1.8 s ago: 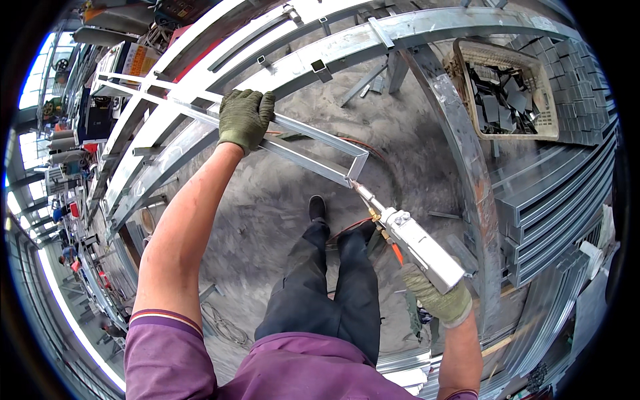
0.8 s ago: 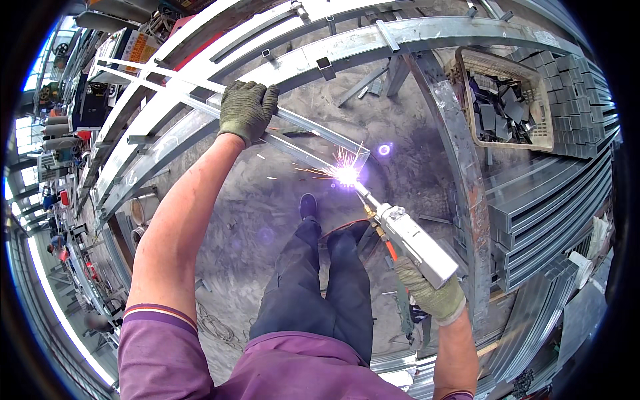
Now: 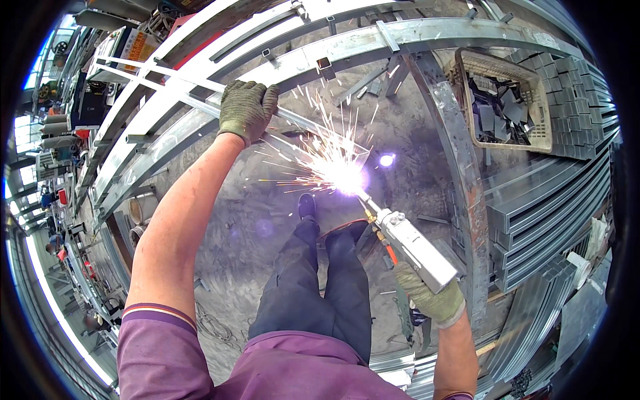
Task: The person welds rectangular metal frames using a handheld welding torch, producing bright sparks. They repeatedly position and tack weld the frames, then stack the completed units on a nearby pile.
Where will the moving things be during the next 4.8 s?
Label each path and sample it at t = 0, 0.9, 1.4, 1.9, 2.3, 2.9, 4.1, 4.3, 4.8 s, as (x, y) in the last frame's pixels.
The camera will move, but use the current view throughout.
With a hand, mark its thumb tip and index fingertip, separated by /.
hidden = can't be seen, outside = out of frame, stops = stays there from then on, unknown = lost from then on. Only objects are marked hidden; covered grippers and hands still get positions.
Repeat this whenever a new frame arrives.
silver handheld welding torch: (413, 246) (405, 250) (421, 244) (418, 235) (418, 232) (418, 234) (418, 245) (417, 246) (414, 260)
right hand: (398, 277)/(400, 255) (395, 282)/(398, 259) (408, 275)/(410, 262) (406, 265)/(407, 251) (405, 266)/(406, 250) (405, 265)/(409, 244) (405, 278)/(406, 262) (398, 276)/(401, 259) (401, 289)/(405, 275)

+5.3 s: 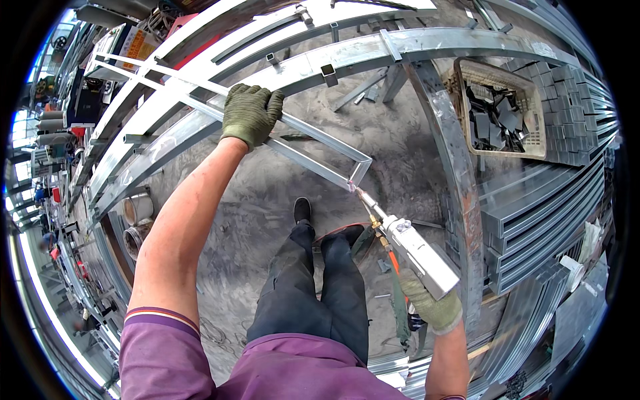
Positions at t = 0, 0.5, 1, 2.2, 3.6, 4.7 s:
long rectangular metal frame: (248, 118) (247, 119) (250, 117) (216, 103) (272, 95) (276, 98)
silver handheld welding torch: (416, 253) (412, 254) (409, 254) (408, 290) (404, 273) (421, 236)
left hand: (281, 96)/(268, 108) (280, 96)/(268, 107) (284, 95)/(271, 105) (267, 151)/(274, 119) (294, 128)/(302, 85) (294, 122)/(296, 83)
right hand: (401, 281)/(404, 268) (398, 286)/(400, 270) (394, 283)/(398, 262) (399, 288)/(409, 278) (377, 280)/(388, 272) (395, 247)/(404, 238)

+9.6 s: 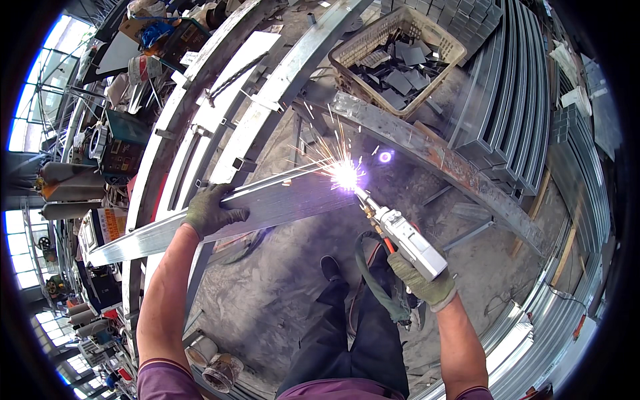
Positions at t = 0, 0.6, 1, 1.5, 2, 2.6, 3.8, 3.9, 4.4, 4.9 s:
long rectangular metal frame: (226, 211) (226, 211) (227, 210) (228, 210) (227, 211) (228, 211) (230, 219) (230, 219) (223, 232) (220, 244)
silver handheld welding torch: (406, 238) (407, 243) (408, 246) (409, 251) (410, 255) (410, 257) (406, 279) (406, 279) (416, 274) (419, 269)
left hand: (250, 218)/(233, 189) (250, 218)/(234, 187) (249, 218)/(232, 189) (250, 217)/(233, 189) (250, 217)/(233, 190) (250, 216)/(232, 190) (246, 227)/(232, 197) (245, 228)/(231, 197) (249, 247)/(229, 209) (256, 257)/(239, 227)
right hand: (393, 262)/(395, 245) (393, 269)/(394, 253) (393, 273)/(394, 256) (394, 273)/(395, 260) (396, 276)/(396, 263) (397, 282)/(396, 266) (396, 298)/(402, 284) (397, 298)/(404, 284) (405, 292)/(410, 277) (411, 287)/(415, 274)

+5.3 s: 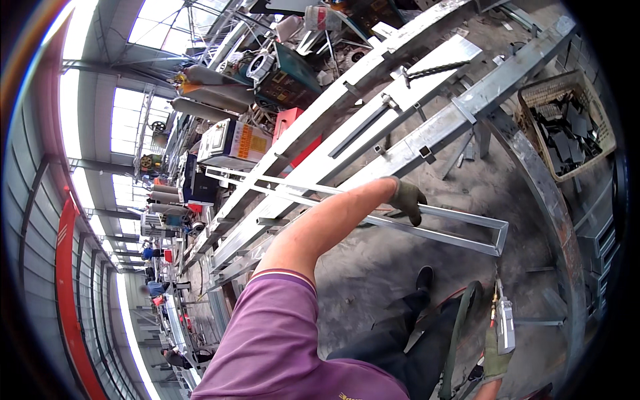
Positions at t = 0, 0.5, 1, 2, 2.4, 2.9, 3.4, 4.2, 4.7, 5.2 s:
long rectangular metal frame: (355, 206) (382, 216) (388, 222) (388, 223) (386, 229) stops
silver handheld welding torch: (504, 320) (509, 319) (515, 319) (526, 296) (534, 292) (544, 301) (524, 303) (518, 300) stops
left hand: (415, 224)/(420, 214) (405, 231)/(414, 201) (404, 235)/(412, 201) (389, 249)/(402, 205) (389, 250)/(399, 211) (396, 249)/(404, 210) (384, 257)/(391, 212) stops
right hand: (491, 325)/(499, 314) (495, 330)/(502, 323) (498, 329)/(509, 316) (511, 315)/(521, 297) (522, 311)/(527, 293) (528, 324)/(539, 303) (520, 323)/(518, 307) (508, 324)/(511, 309) stops

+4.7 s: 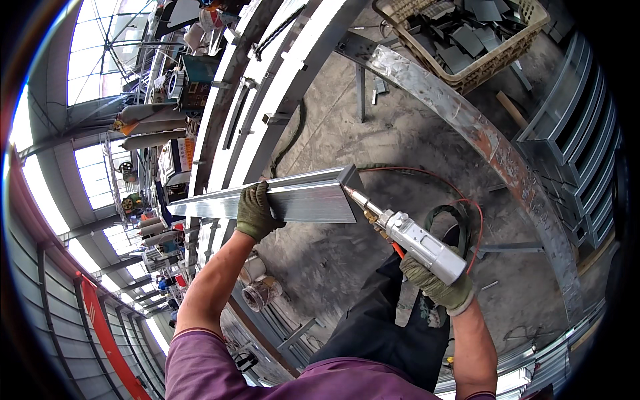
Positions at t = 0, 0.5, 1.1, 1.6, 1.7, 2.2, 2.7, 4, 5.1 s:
right hand: (405, 274)/(405, 256) (404, 272)/(405, 255) (405, 274)/(404, 258) (406, 274)/(404, 259) (405, 274)/(403, 258) (405, 272)/(403, 257) (407, 276)/(404, 260) (419, 274)/(409, 259) (412, 280)/(408, 263)

